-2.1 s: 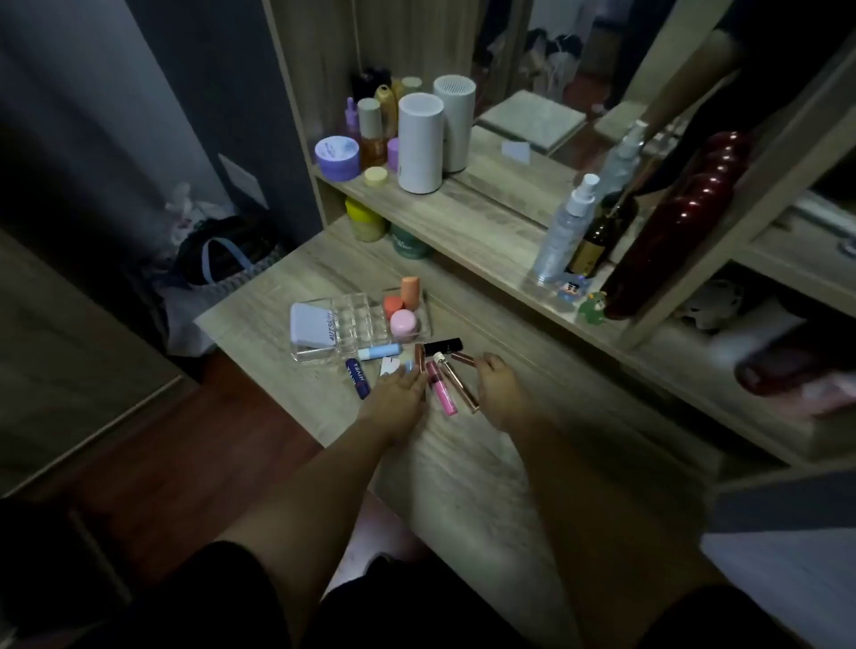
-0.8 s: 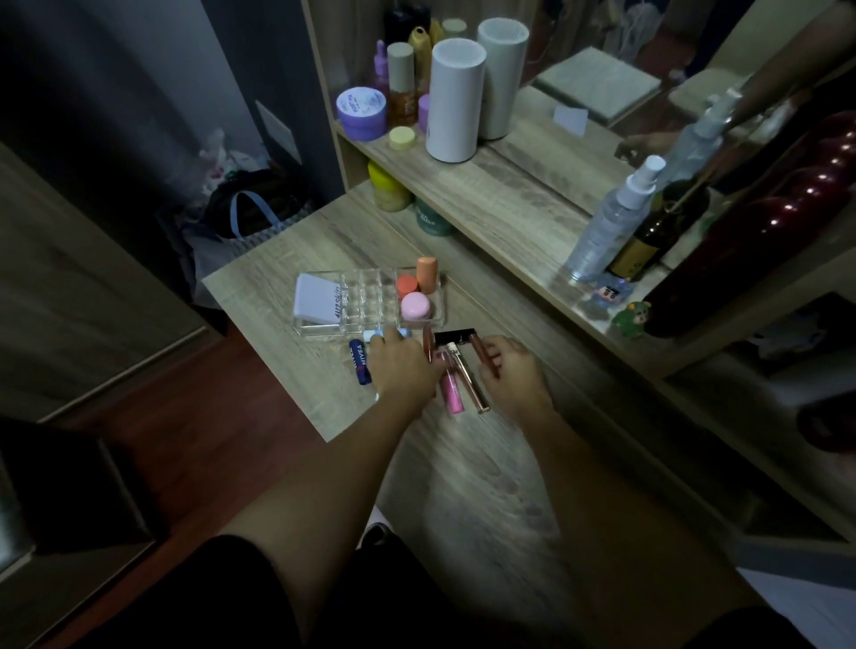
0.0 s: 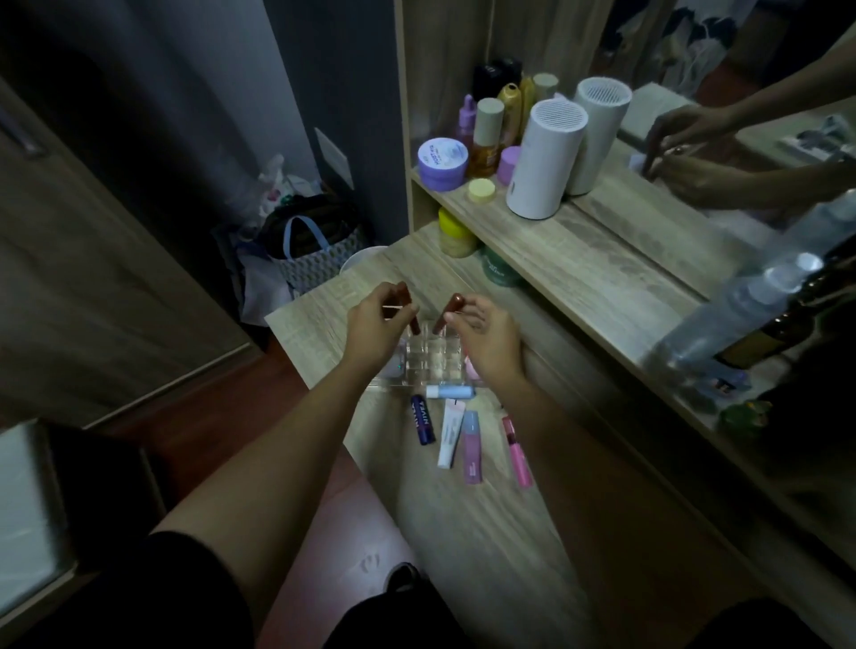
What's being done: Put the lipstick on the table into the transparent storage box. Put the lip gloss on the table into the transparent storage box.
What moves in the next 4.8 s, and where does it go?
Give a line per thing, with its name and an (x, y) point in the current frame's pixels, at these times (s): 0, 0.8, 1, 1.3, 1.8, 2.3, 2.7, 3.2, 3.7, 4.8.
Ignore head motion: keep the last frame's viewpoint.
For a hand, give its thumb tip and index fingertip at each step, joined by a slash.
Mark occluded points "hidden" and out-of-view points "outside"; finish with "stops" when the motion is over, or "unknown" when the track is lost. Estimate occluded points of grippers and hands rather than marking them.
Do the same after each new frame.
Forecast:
pink lip gloss with blue cap: (471, 446) (471, 446) (471, 446) (471, 446) (477, 441) (482, 448) (405, 343) (409, 336) stops
lip gloss with ornate silver cap: (534, 447) (534, 447) (534, 447) (534, 447) (527, 429) (534, 436) (476, 328) (454, 318) stops
white squeeze tube of lip gloss: (451, 432) (451, 432) (451, 432) (451, 432) (451, 432) (451, 432) (451, 432) (451, 432) (451, 432) (467, 449)
left hand: (413, 306)/(407, 299) (416, 330)/(413, 308) (411, 327)/(399, 303) (419, 354)/(413, 346) (481, 468)/(483, 456) (496, 467)/(480, 463) (418, 358)/(403, 351) (416, 348)/(403, 341) (417, 357)/(399, 339) (467, 471)/(458, 443)
right hand: (449, 320)/(453, 300) (438, 335)/(443, 312) (449, 331)/(453, 306) (490, 354)/(491, 338) (537, 449)/(540, 443) (533, 448)/(531, 433) (466, 344)/(474, 325) (452, 336)/(454, 319) (457, 343)/(459, 324) (514, 477)/(523, 463)

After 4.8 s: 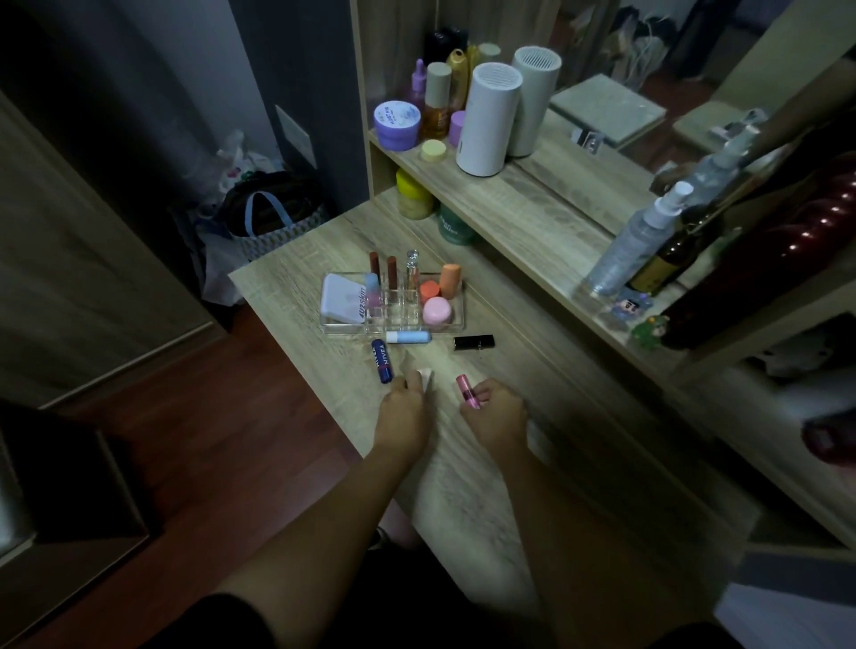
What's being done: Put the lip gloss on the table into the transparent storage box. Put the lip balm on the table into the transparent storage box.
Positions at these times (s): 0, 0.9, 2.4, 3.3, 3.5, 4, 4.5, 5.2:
bright pink lip gloss: (468, 393) (428, 286) (409, 286) stops
white squeeze tube of lip gloss: (423, 379) (392, 284) stops
dark blue lip balm: (381, 360) (381, 360) (375, 363) (359, 311) (365, 307) (372, 310) stops
light blue lip balm: (408, 337) (408, 337) (402, 341) (411, 300) (399, 310) (392, 309) stops
left hand: (423, 401)/(416, 378) (386, 279)/(384, 277) (390, 385)/(379, 382) (370, 319)/(362, 310) (373, 313)/(367, 303) (376, 317)/(371, 305) (378, 331)/(372, 328) (402, 379)/(378, 347)
right hand: (466, 407)/(474, 395) (422, 299)/(428, 284) (417, 354)/(416, 335) (418, 315)/(423, 292) (405, 316)/(403, 300) (393, 313)/(403, 288) (446, 324)/(452, 314) (459, 333)/(486, 329)

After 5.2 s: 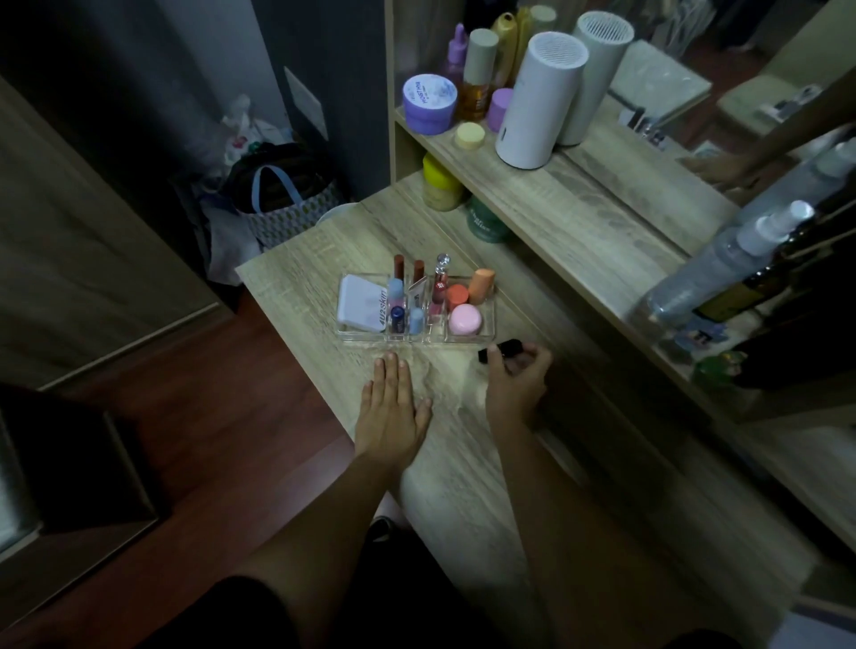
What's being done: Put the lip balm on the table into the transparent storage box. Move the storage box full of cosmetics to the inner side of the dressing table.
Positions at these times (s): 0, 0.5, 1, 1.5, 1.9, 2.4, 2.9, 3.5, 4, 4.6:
black lipstick: (500, 351) (464, 318) (446, 312) (461, 333) (449, 324) (448, 312) (440, 313) (435, 319) (684, 552) (684, 552)
left hand: (425, 395)/(399, 357) (425, 395)/(398, 358) (425, 395)/(398, 357) (425, 396)/(399, 358) (425, 395)/(399, 358) (426, 395)/(398, 356) (426, 397)/(398, 359) (426, 395)/(398, 357) (369, 373)/(338, 356) (382, 340)/(351, 293)
right hand: (491, 347)/(520, 342) (455, 324)/(478, 304) (435, 326)/(446, 305) (457, 339)/(469, 340) (448, 330)/(447, 315) (443, 325)/(449, 304) (441, 327)/(445, 305) (440, 331)/(442, 314) (448, 335)/(461, 301) (448, 348)/(491, 295)

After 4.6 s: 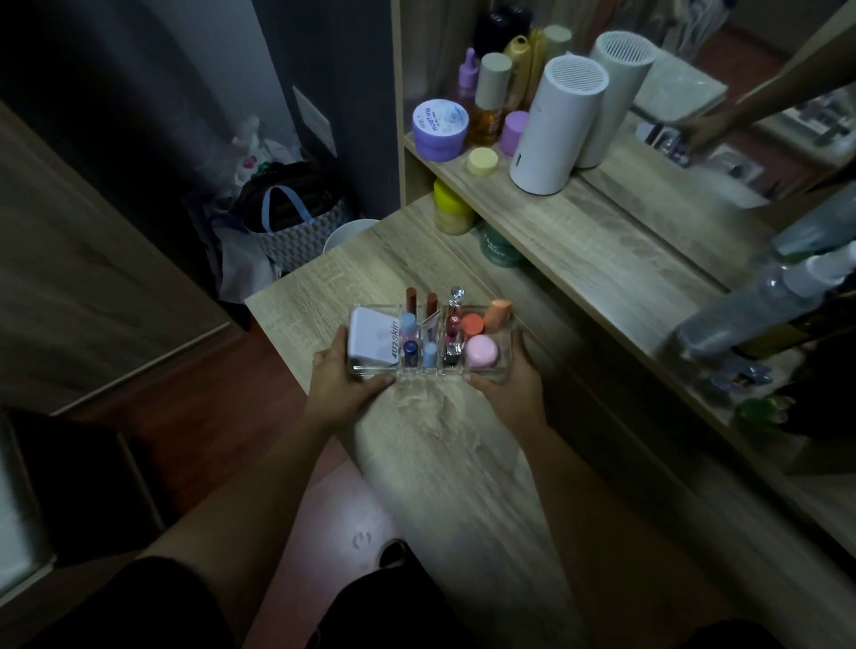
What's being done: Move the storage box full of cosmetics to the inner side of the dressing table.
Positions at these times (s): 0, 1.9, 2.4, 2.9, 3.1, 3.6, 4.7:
clear plastic storage box: (428, 344) (682, 549) (682, 550) (702, 577) stops
slim reddish-brown lipstick: (411, 300) (411, 300) (411, 300) (667, 483) (678, 484) (704, 486) (694, 478)
left hand: (395, 375)/(362, 326) (622, 537)/(631, 463) (622, 538)/(631, 467) (685, 504)/(717, 487) (700, 515)/(722, 508) (724, 506)/(734, 506) (722, 523)/(742, 515)

